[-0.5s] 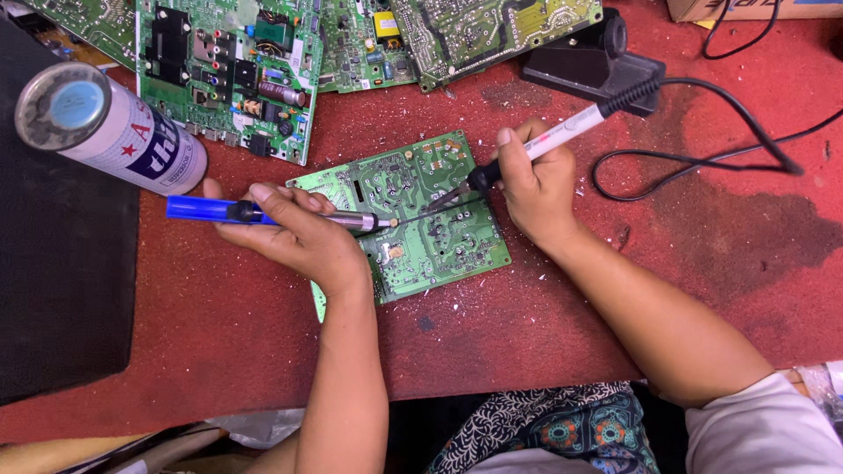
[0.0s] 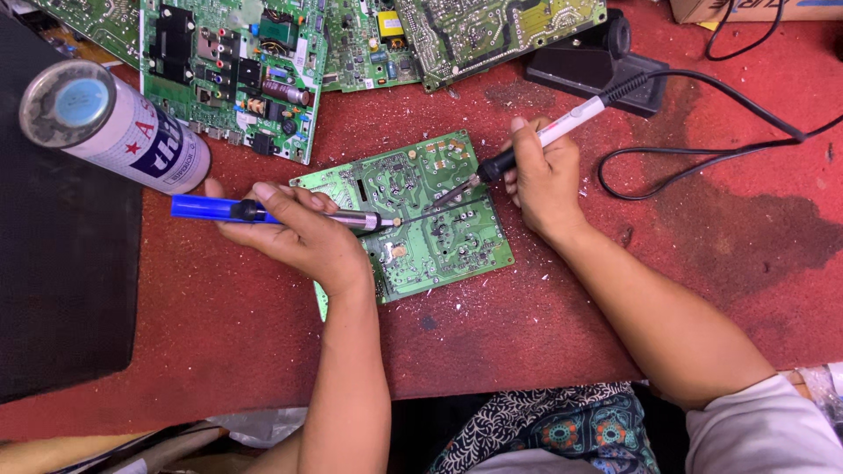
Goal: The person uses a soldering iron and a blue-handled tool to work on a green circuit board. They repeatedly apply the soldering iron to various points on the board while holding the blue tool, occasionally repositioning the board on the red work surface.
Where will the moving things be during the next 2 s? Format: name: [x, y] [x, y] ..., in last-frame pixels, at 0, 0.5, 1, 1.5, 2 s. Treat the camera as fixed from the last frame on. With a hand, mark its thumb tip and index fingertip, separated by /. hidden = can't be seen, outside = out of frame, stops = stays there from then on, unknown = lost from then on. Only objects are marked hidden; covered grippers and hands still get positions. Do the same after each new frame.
white and black soldering iron: [539, 140] [538, 142] [543, 152] [546, 162] [547, 167]
right hand: [520, 120]/[506, 146] [520, 122]/[507, 149] [523, 130]/[511, 154] [522, 138]/[511, 162] [519, 145]/[507, 165]

